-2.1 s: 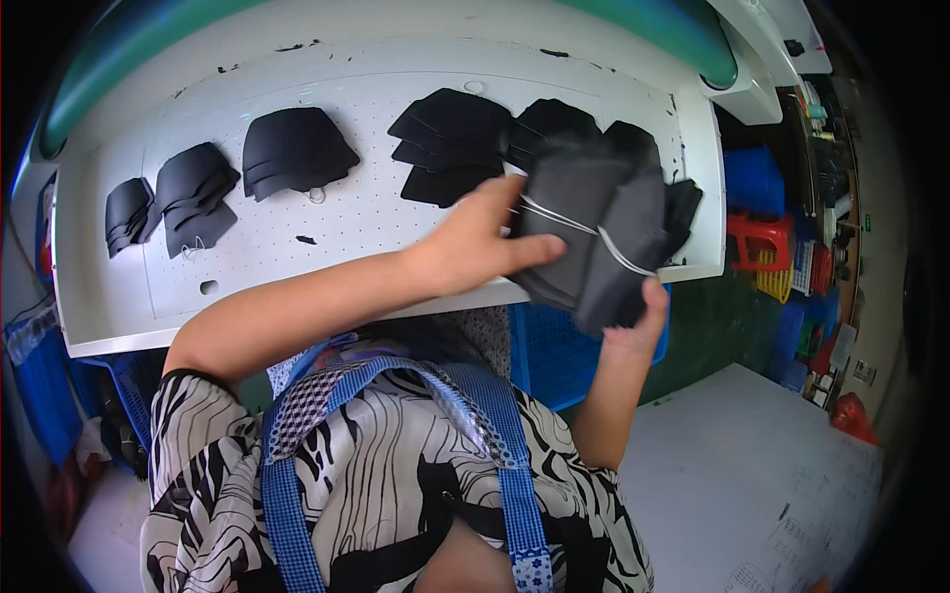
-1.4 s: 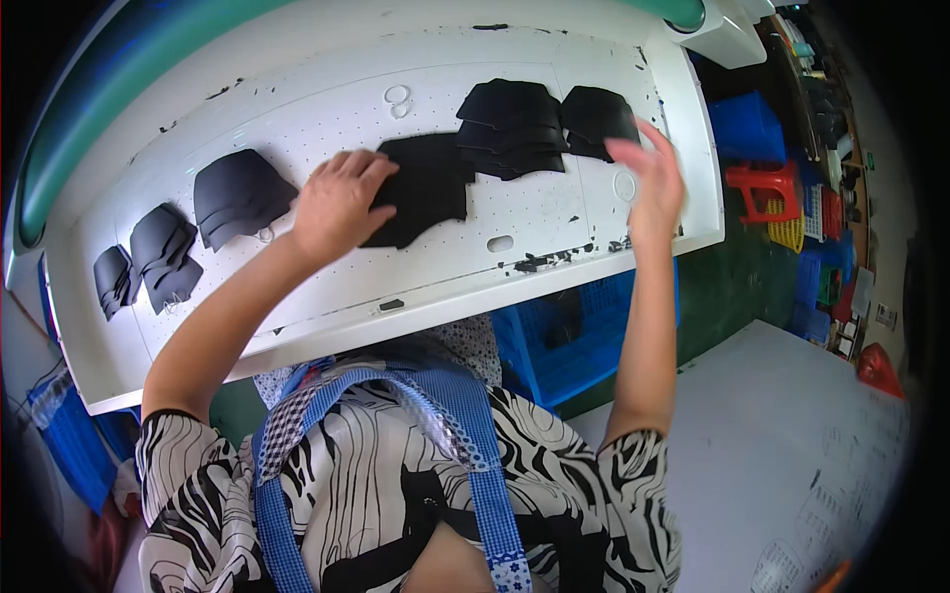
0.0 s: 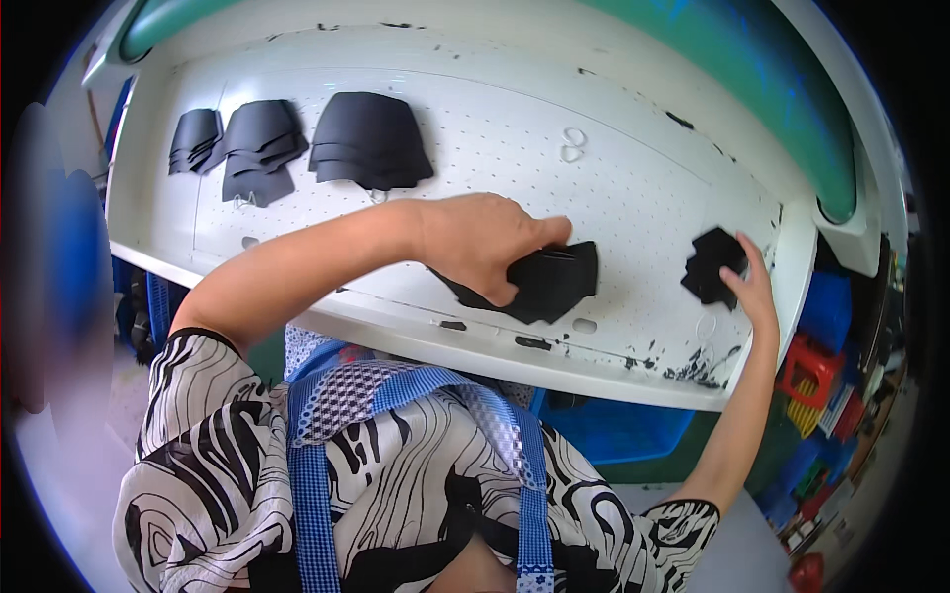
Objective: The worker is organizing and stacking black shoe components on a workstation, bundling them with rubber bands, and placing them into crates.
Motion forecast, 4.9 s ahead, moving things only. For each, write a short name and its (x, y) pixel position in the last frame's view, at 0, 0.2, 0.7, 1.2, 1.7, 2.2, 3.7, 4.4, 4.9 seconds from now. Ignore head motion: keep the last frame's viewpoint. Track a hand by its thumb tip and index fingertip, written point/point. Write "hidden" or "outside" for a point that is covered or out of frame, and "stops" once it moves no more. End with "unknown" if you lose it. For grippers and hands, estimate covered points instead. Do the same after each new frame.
stack of black shoe pieces: (537, 282) (451, 312) (369, 307) (369, 307) (369, 307) (369, 307) (369, 307) (420, 309) (394, 291)
stack of black shoe pieces: (714, 267) (675, 311) (437, 268) hidden hidden hidden hidden hidden hidden
stack of black shoe pieces: (370, 141) (370, 141) (366, 141) (402, 207) (285, 119) (288, 166) (228, 142) (357, 167) (298, 149)
stack of black shoe pieces: (263, 148) (263, 148) (263, 148) (263, 148) (263, 148) (239, 146) hidden hidden hidden
stack of black shoe pieces: (196, 141) (196, 141) (196, 141) (196, 141) (196, 141) (196, 141) (297, 187) hidden hidden
thin silver pen with blue tip: hidden hidden hidden (412, 171) (304, 74) (306, 128) (329, 142) (528, 246) (512, 248)
white rubber band: (245, 200) (245, 200) (245, 200) (245, 200) (269, 236) hidden hidden (196, 288) (196, 288)
left hand: (512, 292)/(551, 251) (435, 316)/(477, 275) (348, 104)/(366, 66) (374, 225)/(394, 186) (267, 261)/(264, 249) (268, 220)/(274, 205) (229, 182)/(213, 160) (321, 203)/(327, 117) (291, 145)/(310, 133)
right hand: (725, 271)/(739, 233) (684, 323)/(705, 291) (496, 280)/(501, 224) (394, 209)/(371, 141) (278, 111)/(293, 84) (281, 185)/(291, 151) (326, 197)/(309, 160) (490, 309)/(497, 242) (470, 305)/(496, 236)

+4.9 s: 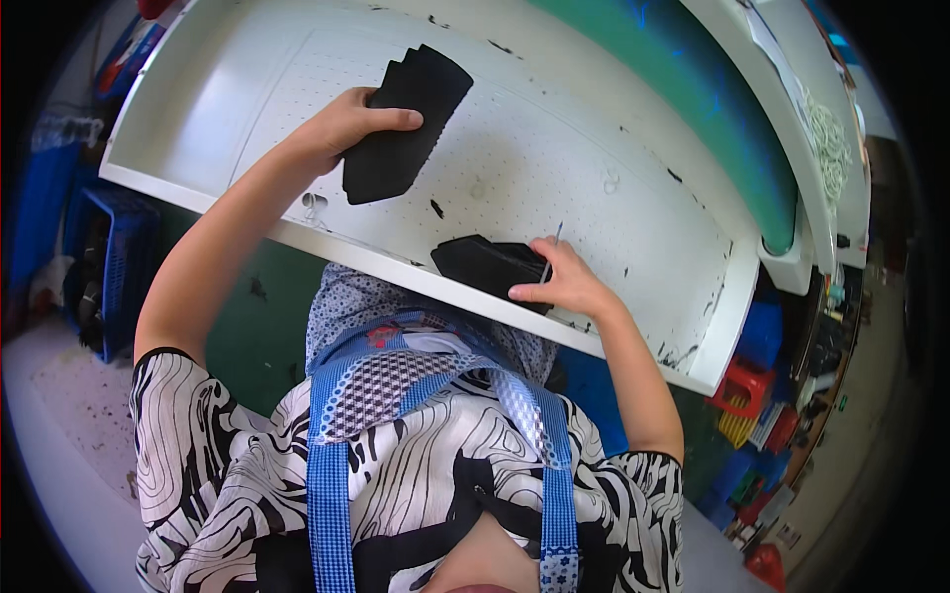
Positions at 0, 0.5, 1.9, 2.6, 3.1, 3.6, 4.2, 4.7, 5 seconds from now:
stack of black shoe pieces: (490, 270) (535, 161) (501, 78) (505, 78) (516, 72) (515, 56) (501, 91) (508, 115) (490, 90)
stack of black shoe pieces: (404, 125) (401, 64) hidden (407, 40) (415, 44) (415, 49) (431, 58) (441, 69) (412, 42)
left hand: (424, 119)/(407, 114) (405, 36)/(412, 56) unknown
right hand: (514, 296)/(532, 244) (555, 170)/(550, 162) (516, 94)/(515, 84) (526, 90)/(516, 86) (535, 82)/(517, 79) (544, 55)/(515, 39) (506, 125)/(529, 73) (507, 127)/(523, 76) (497, 110)/(513, 72)

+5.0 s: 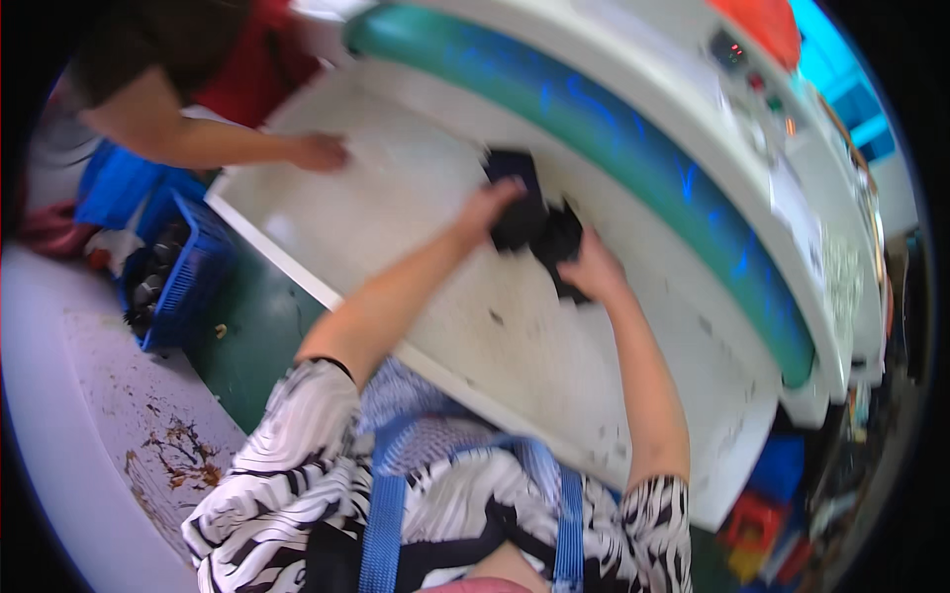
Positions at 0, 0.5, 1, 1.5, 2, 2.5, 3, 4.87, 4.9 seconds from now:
banded bundle of black shoe pieces: hidden hidden hidden (578, 566) (519, 540) (586, 536) (732, 499) (529, 244) (530, 245)
stack of black shoe pieces: (563, 249) (592, 301) (583, 345) (570, 385) stops
stack of black shoe pieces: (514, 199) (531, 226) (551, 311) (545, 336) (462, 295) (527, 357) stops
left hand: (518, 187)/(522, 194) (530, 198)/(533, 212) (566, 301)/(551, 293) (532, 304)/(522, 279) (418, 256)/(408, 233) (478, 287)/(458, 259) (613, 341)/(625, 317) (512, 195)/(537, 218) (513, 196)/(537, 220)
right hand: (565, 265)/(582, 234) (595, 297)/(601, 284) (577, 334)/(585, 335) (694, 545)/(696, 537) (528, 512)/(522, 514) (553, 486)/(546, 479) (703, 501)/(719, 507) (533, 267)/(554, 232) (533, 269)/(553, 234)

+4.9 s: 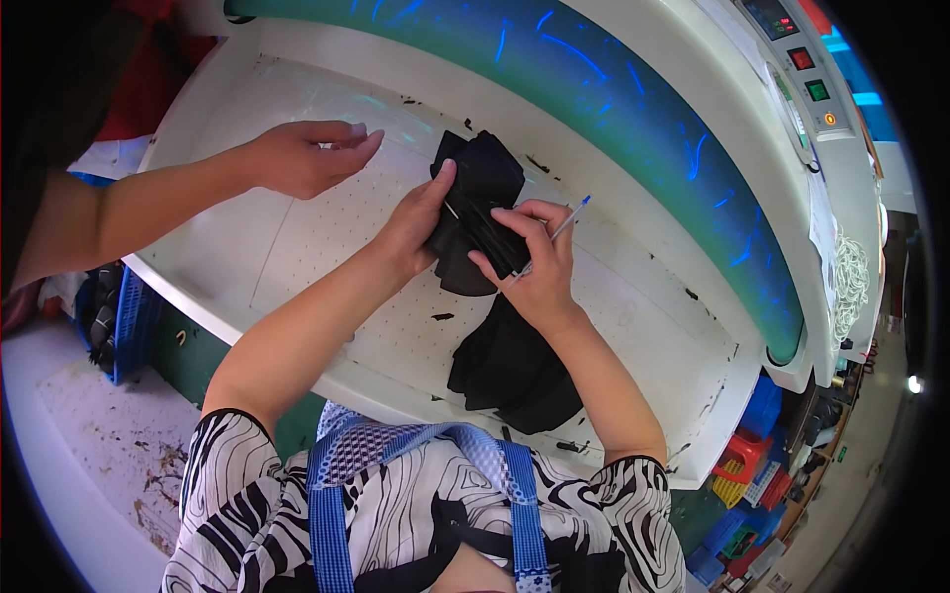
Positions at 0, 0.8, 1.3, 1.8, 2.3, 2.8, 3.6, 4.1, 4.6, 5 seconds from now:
banded bundle of black shoe pieces: (477, 212) (481, 209) (491, 207) (497, 206) (534, 230) (638, 416) (640, 503) (571, 514) hidden hidden
stack of black shoe pieces: (534, 378) (534, 378) (534, 378) (534, 378) (534, 378) (534, 378) (534, 378) (534, 378) (552, 370) (545, 369)
stack of black shoe pieces: (475, 371) (475, 371) (475, 371) (475, 371) (475, 371) (475, 371) (475, 371) (503, 342) (509, 322) (501, 324)
thin silver pen with blue tip: (554, 236) (560, 249) (573, 270) (580, 276) (621, 270) hidden hidden hidden hidden hidden
left hand: (445, 156)/(483, 178) (455, 161)/(477, 173) (463, 168)/(492, 174) (472, 164)/(487, 166) (518, 201)/(525, 194) (650, 262)/(670, 175) (625, 309)/(629, 274) (520, 266)/(513, 226) (506, 341)/(492, 286) (509, 341)/(505, 303)
right hand: (481, 254)/(504, 213) (486, 256)/(510, 225) (498, 261)/(510, 239) (498, 271)/(529, 242) (551, 262)/(586, 240) (645, 409)/(675, 399) (646, 511)/(652, 503) (575, 525)/(575, 533) (564, 380)/(578, 368) (540, 359)/(541, 344)

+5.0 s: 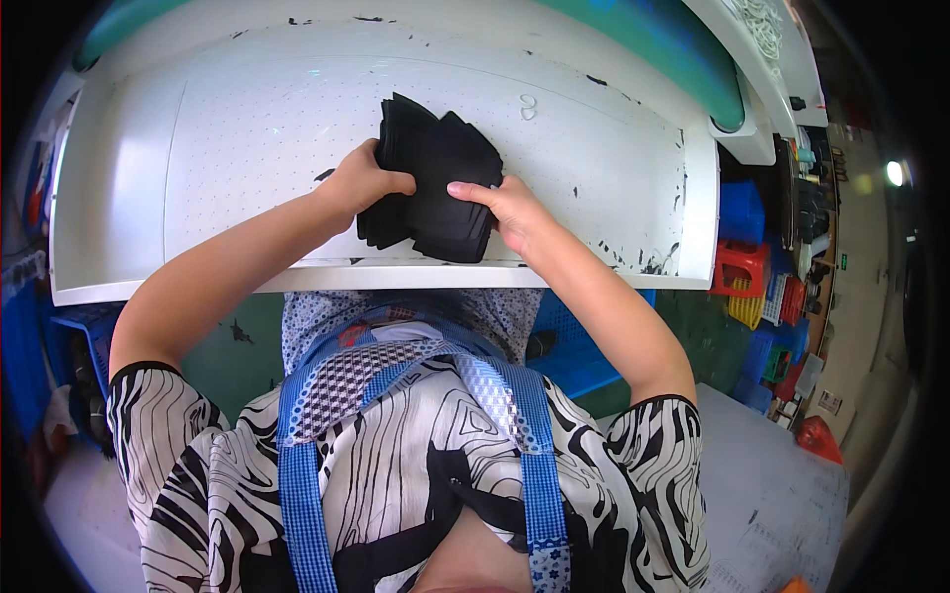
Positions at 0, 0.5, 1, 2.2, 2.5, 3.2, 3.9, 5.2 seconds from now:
stack of black shoe pieces: (456, 190) (428, 180) (425, 188) (435, 129) (435, 122) (426, 122) (404, 110) (415, 171)
stack of black shoe pieces: (393, 170) (364, 49) (415, 141) hidden hidden hidden hidden hidden
thin silver pen with blue tip: hidden hidden hidden (460, 84) (464, 95) (474, 120) (541, 104) hidden
white rubber band: (528, 107) (528, 107) (528, 107) (528, 107) (528, 107) (528, 107) (519, 130) hidden
left hand: (411, 185)/(399, 159) (340, 106)/(331, 44) (364, 217)/(403, 102) (399, 162)/(406, 55) (399, 160)/(413, 59) (400, 165)/(418, 77) (376, 136)/(400, 60) (386, 204)/(442, 153)
right hand: (449, 186)/(454, 181) (436, 156)/(421, 159) (405, 142)/(387, 141) (477, 91)/(450, 76) (480, 79)/(453, 71) (423, 172)/(449, 85) (510, 123)/(516, 123) (531, 128)/(503, 116)

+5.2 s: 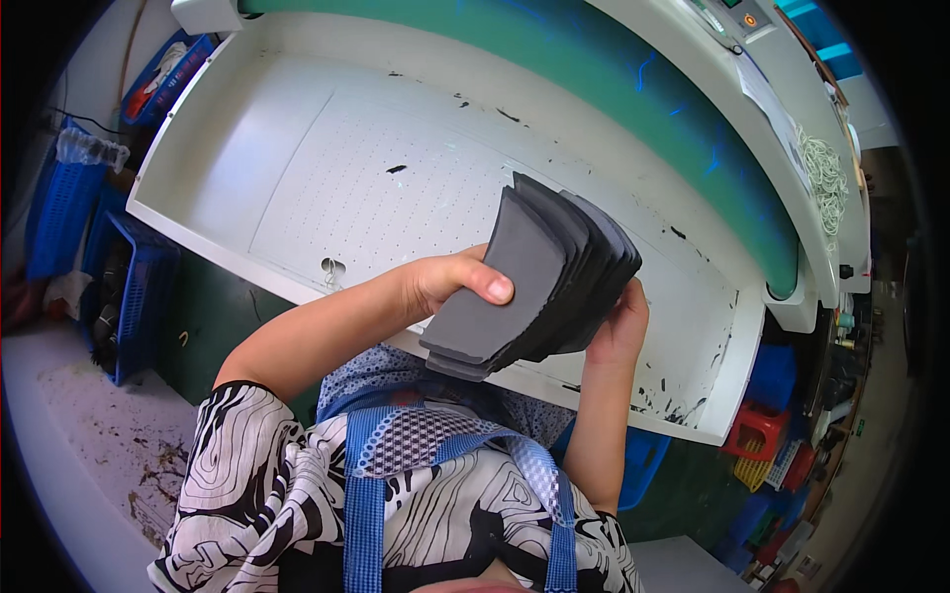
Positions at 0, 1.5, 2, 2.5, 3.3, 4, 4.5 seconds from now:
stack of black shoe pieces: (531, 276) (451, 173) (333, 108) (446, 219) (493, 268) (542, 269) (529, 262)
thin silver pen with blue tip: hidden (533, 239) hidden hidden hidden (592, 338) (596, 337)
white rubber band: hidden (444, 165) (311, 67) (427, 232) (451, 280) (560, 264) (557, 270)
white rubber band: (330, 276) (330, 276) (348, 264) hidden hidden (601, 299) hidden
left hand: (510, 297)/(549, 265) (457, 176)/(442, 139) (295, 84)/(351, 89) (425, 239)/(479, 201) (436, 307)/(523, 256) (544, 281)/(537, 212) (553, 242)/(520, 224)
right hand: (621, 266)/(603, 248) (478, 222)/(480, 208) (361, 272)/(373, 268) (520, 219)/(513, 200) (581, 270)/(568, 282) (552, 326)/(565, 306) (580, 312)/(577, 301)

